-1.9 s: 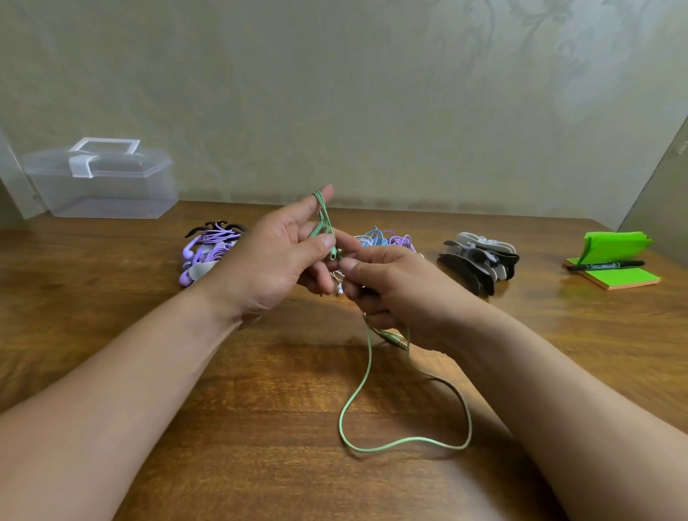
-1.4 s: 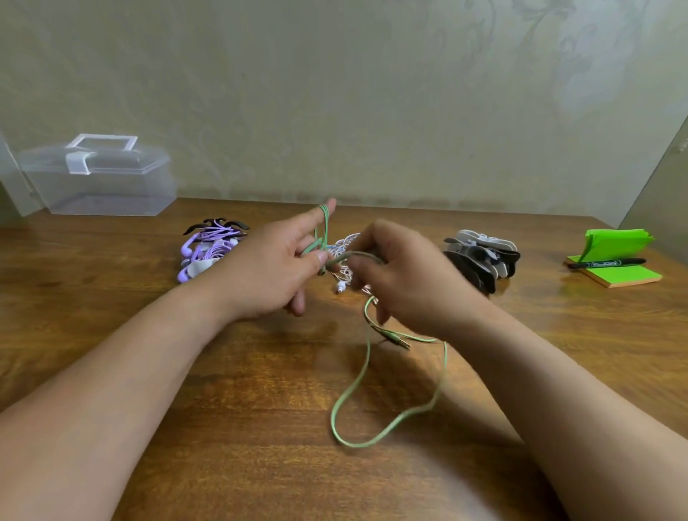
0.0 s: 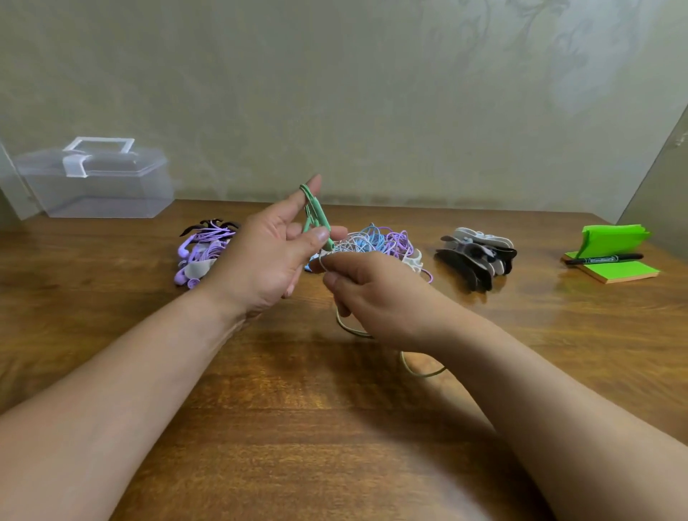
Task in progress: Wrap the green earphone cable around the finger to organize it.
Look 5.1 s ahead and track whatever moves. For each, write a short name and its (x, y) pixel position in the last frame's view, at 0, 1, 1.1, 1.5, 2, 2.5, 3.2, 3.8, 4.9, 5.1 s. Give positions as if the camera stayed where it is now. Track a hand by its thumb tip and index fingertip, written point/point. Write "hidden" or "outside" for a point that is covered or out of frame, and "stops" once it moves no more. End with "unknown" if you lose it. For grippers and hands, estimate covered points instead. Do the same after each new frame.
green earphones: (317, 220) (354, 242) (337, 221) (322, 222) (358, 269) (335, 218) (336, 216) (339, 250) (325, 227) (329, 232)
left hand: (320, 233)/(315, 179) (351, 250)/(380, 208) (332, 230)/(351, 186) (318, 237)/(325, 188) (353, 281)/(381, 273) (338, 221)/(359, 186) (320, 217)/(340, 185) (334, 252)/(353, 223) (326, 239)/(338, 208) (334, 242)/(339, 199)
right hand: (329, 274)/(330, 299) (354, 238)/(357, 256) (341, 250)/(330, 263) (337, 257)/(341, 283) (367, 234)/(373, 239) (336, 262)/(332, 277) (337, 239)/(338, 282) (357, 245)/(362, 255) (345, 255)/(351, 270) (357, 245)/(349, 248)

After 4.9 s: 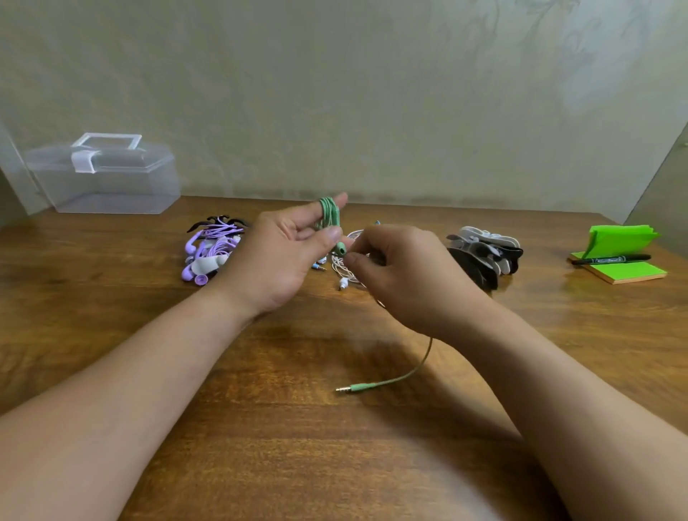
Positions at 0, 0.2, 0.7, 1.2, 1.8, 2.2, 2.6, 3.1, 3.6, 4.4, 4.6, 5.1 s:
green earphones: (332, 224) (336, 229) (361, 251) (346, 230) (353, 247) (367, 266) (366, 259) (370, 269) (332, 235) (339, 227) (333, 232) (338, 238)
left hand: (333, 236)/(345, 206) (341, 240)/(346, 197) (359, 263)/(382, 240) (348, 228)/(371, 211) (351, 256)/(368, 250) (363, 260)/(387, 266) (366, 255)/(388, 261) (371, 265)/(380, 282) (327, 219)/(330, 235) (339, 236)/(331, 254) (335, 227)/(346, 240) (351, 234)/(354, 242)
right hand: (352, 253)/(357, 268) (365, 242)/(356, 245) (394, 225)/(387, 218) (359, 238)/(351, 258) (379, 227)/(370, 228) (386, 222)/(378, 222) (371, 228)/(357, 234) (361, 240)/(350, 252) (349, 259)/(330, 254) (353, 239)/(364, 244) (369, 217)/(375, 219) (360, 237)/(354, 249)

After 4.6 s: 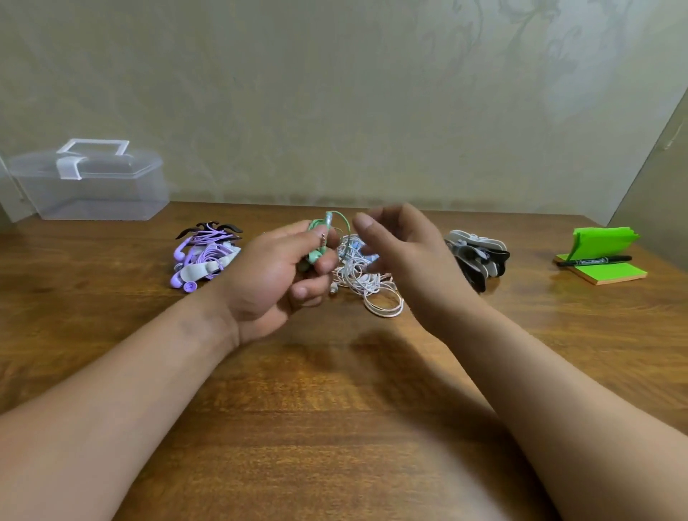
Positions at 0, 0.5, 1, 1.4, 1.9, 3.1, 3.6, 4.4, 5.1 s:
green earphones: (323, 237) (327, 243) (333, 250) (334, 259) (332, 255) (306, 233) (315, 228) (330, 232) (320, 244)
grey cable clip: hidden hidden hidden hidden hidden (343, 252) (351, 258) (344, 264) (328, 246)
left hand: (324, 232)/(335, 245) (340, 240)/(343, 247) (342, 236)/(346, 249) (343, 239)/(344, 255) (335, 239)/(327, 262) (309, 220)/(312, 242) (316, 222)/(319, 240) (334, 226)/(342, 239) (326, 247)/(344, 243)
right hand: (358, 222)/(363, 224) (349, 242)/(344, 254) (351, 239)/(352, 253) (349, 250)/(344, 272) (334, 254)/(341, 272) (338, 240)/(330, 251) (340, 245)/(332, 251) (341, 241)/(330, 247) (326, 253)/(327, 250)

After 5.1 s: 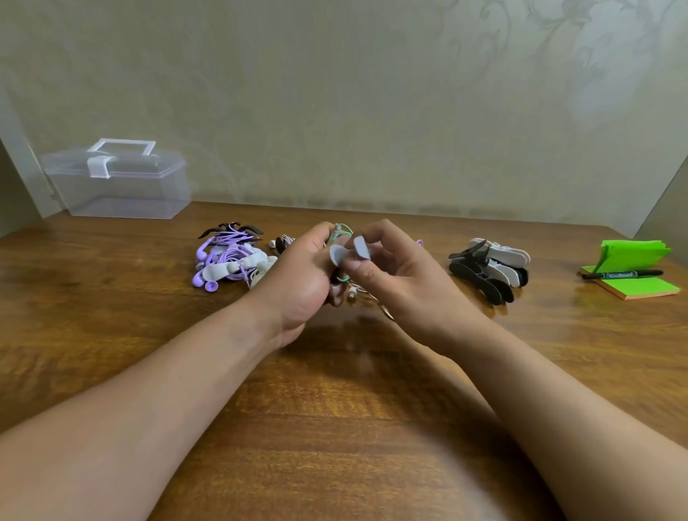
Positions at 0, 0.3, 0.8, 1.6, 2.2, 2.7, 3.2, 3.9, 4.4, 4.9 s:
green earphones: (341, 249) (351, 253) (353, 250) (361, 276) (345, 272) (349, 282) (357, 282) (343, 268) (354, 259) (342, 248)
grey cable clip: (350, 252) (370, 252) (382, 259) (385, 260) (364, 257) (353, 265) (352, 259) (358, 252) (371, 248) (356, 244)
left hand: (346, 252)/(365, 249) (359, 242)/(363, 250) (357, 245)/(353, 256) (355, 275)/(366, 273) (343, 258)/(353, 268) (341, 273)/(355, 273) (347, 273)/(365, 270) (336, 244)/(347, 252) (346, 246)/(345, 246) (335, 245)/(344, 251)
right hand: (349, 259)/(348, 256) (370, 240)/(382, 254) (365, 250)/(366, 256) (354, 269)/(361, 273) (363, 276)/(361, 280) (354, 277)/(377, 298) (367, 255)/(359, 276) (389, 247)/(388, 248) (369, 265)/(358, 263) (360, 273)/(366, 289)

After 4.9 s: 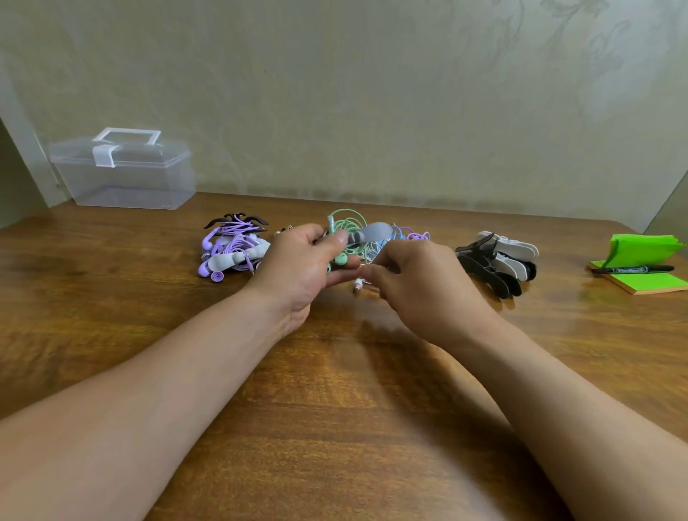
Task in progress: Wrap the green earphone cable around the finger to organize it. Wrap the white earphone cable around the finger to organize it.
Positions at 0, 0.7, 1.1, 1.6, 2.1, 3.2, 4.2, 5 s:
green earphones: (349, 238) (378, 270) (373, 274) (378, 264) (259, 221) (268, 230) stops
grey cable clip: (363, 235) (366, 270) (378, 287) (382, 274) (263, 223) (269, 223) stops
white earphones: (365, 279) (365, 279) (365, 279) (365, 279) (365, 279) (401, 286) (380, 246) (351, 241)
left hand: (342, 236)/(351, 242) (371, 263)/(375, 263) (378, 296)/(375, 279) (379, 282)/(370, 269) (270, 228)/(246, 200) (396, 269)/(388, 253) (368, 225)/(376, 223) (348, 201)/(371, 210)
right hand: (366, 265)/(373, 280) (381, 266)/(384, 262) (381, 270)/(383, 267) (381, 254)/(383, 255) (385, 240)/(385, 251) (437, 263)/(418, 256) (416, 249)/(383, 220) (415, 241)/(399, 230)

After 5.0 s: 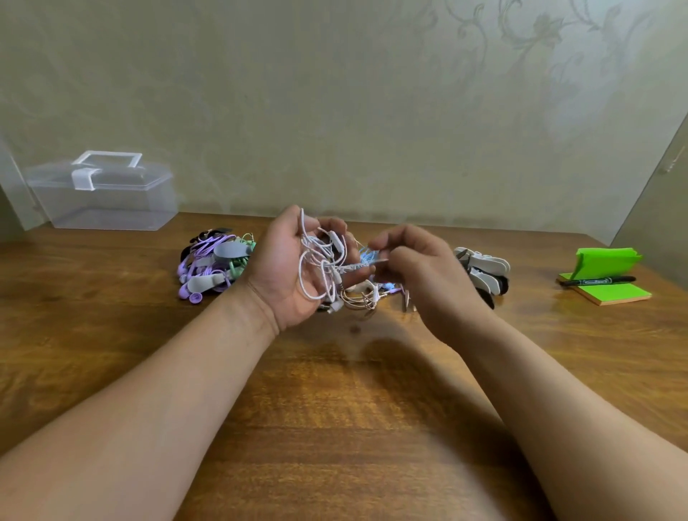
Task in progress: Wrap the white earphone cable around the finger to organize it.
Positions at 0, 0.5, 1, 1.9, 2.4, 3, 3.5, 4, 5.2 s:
white earphones: (326, 263) (304, 234) (341, 269) (320, 253) (369, 283) (408, 288) (311, 267) (326, 270) (338, 282)
left hand: (323, 224)/(344, 233) (311, 220)/(325, 202) (346, 231)/(361, 242) (303, 189)/(358, 229) (349, 266)/(356, 276) (367, 262)/(374, 249) (333, 232)/(342, 241) (328, 222)/(346, 226) (312, 233)/(324, 241)
right hand: (389, 261)/(373, 251) (406, 247)/(404, 221) (383, 266)/(371, 259) (401, 219)/(377, 225) (418, 217)/(416, 243) (413, 207)/(413, 231) (382, 264)/(368, 265) (346, 283)/(337, 292) (360, 267)/(366, 269)

